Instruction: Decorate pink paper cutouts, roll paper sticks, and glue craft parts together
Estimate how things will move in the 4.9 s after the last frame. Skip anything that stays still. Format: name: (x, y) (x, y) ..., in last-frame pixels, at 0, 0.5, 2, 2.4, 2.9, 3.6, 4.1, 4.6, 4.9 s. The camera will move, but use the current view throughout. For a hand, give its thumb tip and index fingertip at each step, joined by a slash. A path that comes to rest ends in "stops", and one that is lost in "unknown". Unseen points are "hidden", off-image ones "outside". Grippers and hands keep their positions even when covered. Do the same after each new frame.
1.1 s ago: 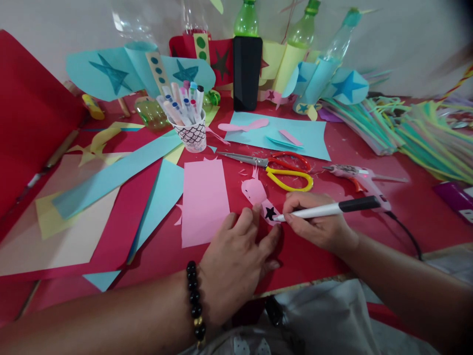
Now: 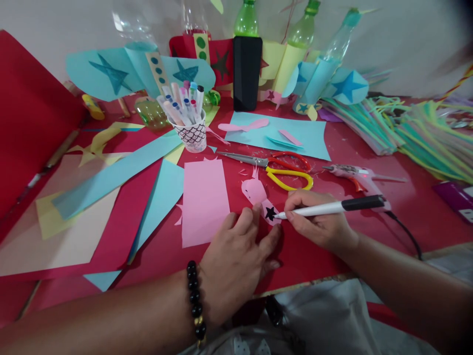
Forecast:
white marker with black cap: (329, 208) (329, 205) (323, 205) (321, 205) (321, 205) (321, 205) stops

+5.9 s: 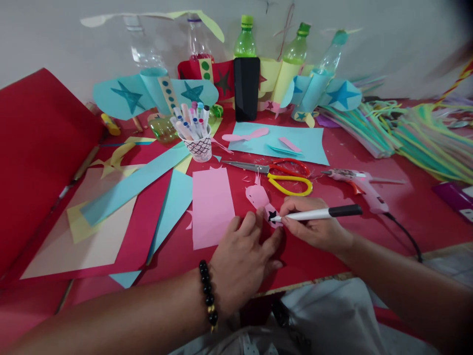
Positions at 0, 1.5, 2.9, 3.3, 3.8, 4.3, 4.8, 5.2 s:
white marker with black cap: (316, 214) (318, 208) (324, 206) (334, 199) (324, 207) (321, 209) stops
right hand: (285, 220)/(284, 221) (285, 212)/(285, 214) (290, 209)/(291, 213) (297, 204)/(299, 208) (294, 216)/(296, 222) (290, 218)/(290, 221) stops

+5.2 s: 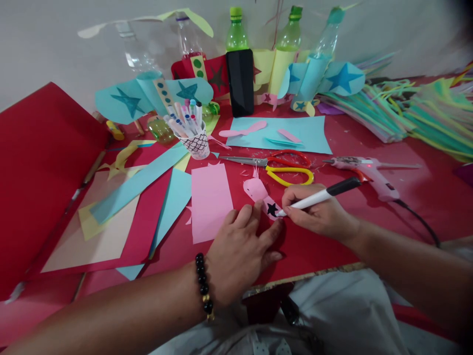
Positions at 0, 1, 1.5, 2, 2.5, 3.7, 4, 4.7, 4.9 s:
white marker with black cap: (318, 197) (348, 182) (340, 181) (332, 182) (336, 182) (315, 135) (285, 134) (323, 119) (296, 167)
pink cutout with black stars: (263, 200) (305, 211) (279, 224) (268, 216) (263, 216) (222, 163) (216, 162) (195, 175) (196, 180)
small light blue paper cutout: (283, 141) (283, 141) (283, 141) (283, 141) (283, 141) (283, 141) (280, 135) (277, 132) (262, 167)
left hand: (283, 255)/(281, 219) (272, 230)/(280, 210) (255, 203)/(252, 179) (232, 205)/(252, 208) (241, 203)/(252, 204) (217, 177)/(229, 175) (219, 173)/(231, 172) (215, 165)/(220, 152) (218, 169)/(222, 153)
right hand: (287, 209)/(290, 214) (317, 170)/(305, 167) (318, 171)/(304, 167) (309, 172)/(297, 168) (308, 171)/(297, 169) (298, 140)/(297, 131) (279, 141)/(276, 133) (289, 123)/(293, 109) (279, 167)/(275, 158)

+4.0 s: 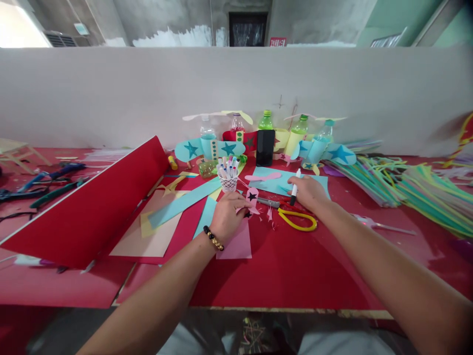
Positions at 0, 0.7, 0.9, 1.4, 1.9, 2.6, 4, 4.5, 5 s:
white marker with black cap: (296, 186) (319, 184) (300, 212) (298, 229) (304, 187) (298, 241) (252, 149) (244, 156) hidden
pink cutout with black stars: (252, 200) (242, 205) (242, 208) (243, 208) (239, 204) stops
small light blue paper cutout: (292, 185) (289, 186) (277, 208) (280, 214) (288, 183) (292, 188) stops
left hand: (246, 207)/(254, 208) (245, 201)/(250, 193) (247, 203)/(251, 193) (244, 200)/(249, 194) (239, 196)/(243, 191) (226, 207)/(231, 199) (223, 210)/(226, 204) stops
right hand: (290, 190)/(288, 184) (297, 182)/(300, 174) (289, 210)/(286, 203) (296, 223)/(286, 225) (297, 186)/(292, 186) (295, 237)/(287, 228) (250, 157)/(245, 150) (244, 168)/(237, 160) (256, 188)/(241, 173)

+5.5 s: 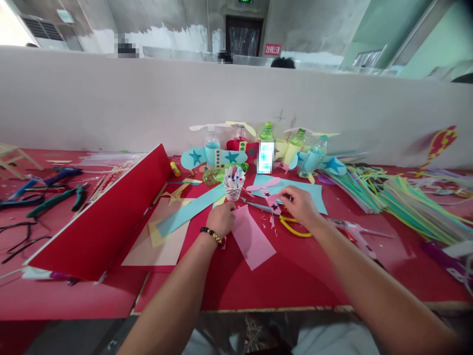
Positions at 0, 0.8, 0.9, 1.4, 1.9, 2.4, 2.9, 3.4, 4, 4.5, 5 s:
pink cutout with black stars: (274, 203) (283, 192) stops
pink rectangular paper sheet: (251, 237) (267, 246) (285, 260) (300, 221) (287, 210) (286, 214) (279, 215) (280, 218) (283, 221) (283, 224) (297, 284)
left hand: (231, 215)/(234, 215) (245, 217)/(246, 219) (255, 222)/(255, 225) (269, 220)/(272, 218) (265, 220)/(267, 218) (265, 216)/(263, 209) (272, 223)/(268, 227) (272, 225)/(261, 232) (273, 228)/(259, 236) (275, 230)/(265, 235) (281, 244)/(268, 253)
right hand: (280, 197)/(278, 199) (283, 238)/(283, 225) (282, 246)/(282, 229) (287, 210)/(280, 204) (292, 215)/(285, 205) (283, 216)/(282, 222) (280, 220)/(286, 225) (282, 217)/(288, 226) (285, 214)/(289, 224) (283, 217)/(291, 228) (275, 252)/(283, 259)

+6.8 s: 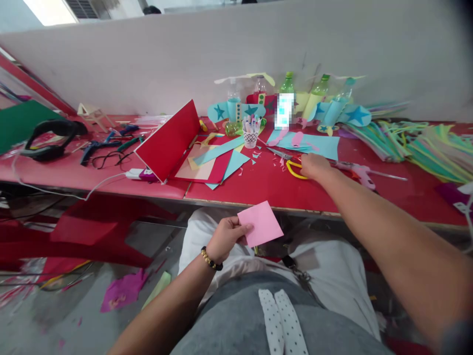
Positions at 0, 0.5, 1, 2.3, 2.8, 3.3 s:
pink rectangular paper sheet: (260, 224) (260, 213) (259, 179) stops
red and yellow scissors: (288, 158) (331, 220) (301, 235) (289, 218) (297, 218) (297, 232)
left hand: (255, 226)/(253, 228) (254, 215)/(252, 219) (253, 181)/(250, 186) (254, 183)/(248, 189) stops
right hand: (303, 169)/(303, 163) (335, 240)/(318, 238) (311, 252)/(295, 261) (331, 242)/(284, 246) (346, 244)/(297, 251) (321, 254)/(295, 270)

